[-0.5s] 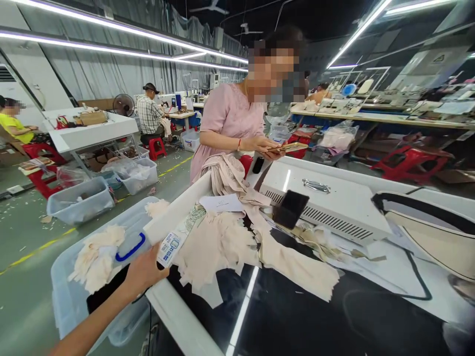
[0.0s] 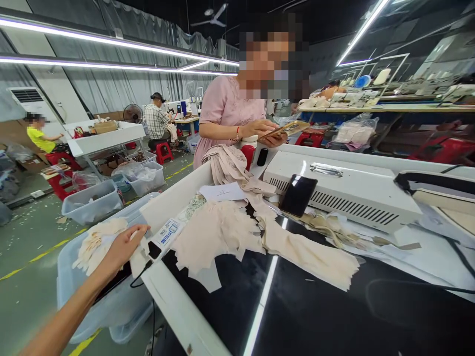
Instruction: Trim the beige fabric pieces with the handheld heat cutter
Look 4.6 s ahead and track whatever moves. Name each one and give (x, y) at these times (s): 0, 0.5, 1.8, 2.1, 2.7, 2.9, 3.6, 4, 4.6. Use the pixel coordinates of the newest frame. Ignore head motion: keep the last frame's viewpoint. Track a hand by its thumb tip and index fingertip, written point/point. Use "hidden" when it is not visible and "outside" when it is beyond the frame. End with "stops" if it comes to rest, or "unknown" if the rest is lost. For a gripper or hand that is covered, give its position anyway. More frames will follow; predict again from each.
beige fabric piece: hidden (203, 335) outside outside (258, 355) (255, 348) (242, 339) (250, 299) (260, 320)
left hand: (150, 227)/(150, 231) (218, 305)/(227, 293) outside/(249, 329) outside/(239, 338) (249, 313)/(231, 306) (245, 302)/(229, 299) (210, 309)/(202, 297) (221, 278)/(215, 275) (282, 245)/(287, 237)

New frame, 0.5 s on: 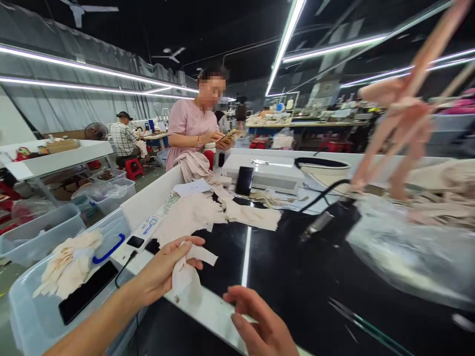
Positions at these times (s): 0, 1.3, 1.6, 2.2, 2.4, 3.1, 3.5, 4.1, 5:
beige fabric piece: (187, 269) (220, 302) (218, 298) (228, 282) (225, 279) (216, 278) (220, 253) (228, 265) (228, 265)
left hand: (194, 240)/(201, 241) (212, 281)/(218, 261) (218, 276)/(213, 272) (217, 251)/(207, 260) (214, 247)/(205, 257) (191, 262)/(184, 259) (197, 240)/(193, 242) (240, 216)/(243, 211) (240, 221)/(242, 207)
right hand: (235, 309)/(228, 294) (242, 285)/(237, 292) (233, 290)/(238, 295) (254, 266)/(263, 290) (254, 264)/(262, 286) (252, 279)/(256, 286) (247, 250)/(248, 257) (256, 214)/(255, 207) (267, 219)/(263, 216)

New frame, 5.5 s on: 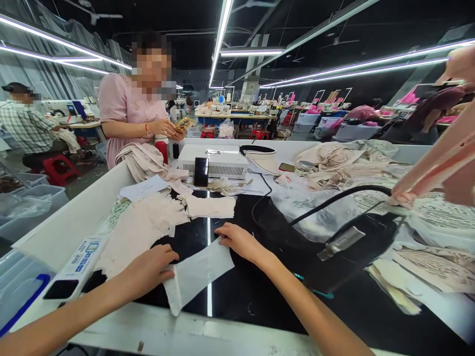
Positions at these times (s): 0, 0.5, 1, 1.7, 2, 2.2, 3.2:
beige fabric piece: (197, 273) (196, 271) (203, 246) (213, 205) (214, 197) (214, 201) (213, 208)
left hand: (171, 272)/(178, 265) (169, 269)/(166, 271) (176, 245)/(170, 247) (187, 212)/(191, 218) (193, 188)/(193, 189) (196, 190)/(193, 194) (202, 212)/(201, 199)
right hand: (222, 241)/(213, 235) (218, 240)/(223, 242) (230, 228)/(226, 230) (235, 206)/(229, 206) (239, 189)/(236, 190) (236, 192)/(236, 196) (226, 200)/(221, 190)

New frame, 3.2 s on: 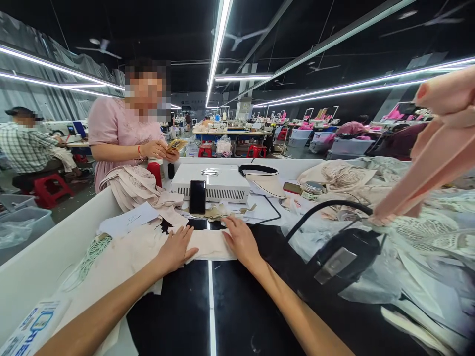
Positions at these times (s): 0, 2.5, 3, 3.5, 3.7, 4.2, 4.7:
beige fabric piece: hidden (118, 265) (113, 265) (104, 257) (143, 332) outside outside
left hand: (197, 249)/(195, 230) (107, 250)/(102, 249) (102, 242)/(99, 245) (102, 236)/(100, 245) (134, 289)/(129, 294) (192, 353)/outside (183, 328)/(159, 354)

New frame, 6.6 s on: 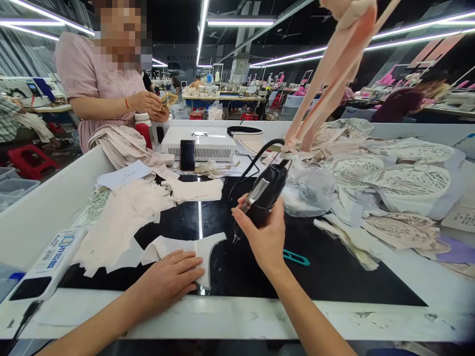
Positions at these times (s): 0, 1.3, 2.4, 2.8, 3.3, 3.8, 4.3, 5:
black handheld heat cutter: (263, 196) (259, 239) (249, 236) (248, 236) (246, 235) (254, 234) (247, 233) (246, 232)
left hand: (196, 284)/(205, 272) (205, 275)/(207, 278) (205, 265)/(207, 268) (201, 270)/(209, 271) (200, 279)/(208, 272) stops
right hand: (232, 207)/(254, 188) (231, 251)/(239, 228) (225, 248)/(235, 226) (226, 250)/(235, 227) (225, 248)/(233, 225) (230, 243)/(239, 222) (226, 243)/(235, 223) (224, 243)/(234, 223)

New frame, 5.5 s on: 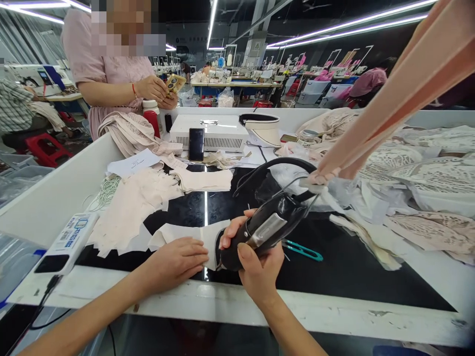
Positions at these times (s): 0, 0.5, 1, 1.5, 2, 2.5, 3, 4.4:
beige fabric piece: (189, 238) (189, 249) stops
black handheld heat cutter: (263, 228) (286, 196) (276, 193) (282, 192) (278, 193) (277, 199) (281, 204) (274, 196)
left hand: (201, 268)/(213, 261) (215, 255)/(223, 250) (222, 248)/(231, 238) (222, 248)/(229, 237) (222, 248)/(228, 237) (220, 247)/(229, 240) (213, 248)/(219, 246) (212, 249)/(221, 244)
right hand: (237, 237)/(248, 216) (258, 199)/(271, 190) (248, 200)/(261, 192) (252, 198)/(265, 191) (251, 199)/(263, 192) (250, 204)/(262, 196) (253, 209)/(266, 196) (245, 202)/(258, 190)

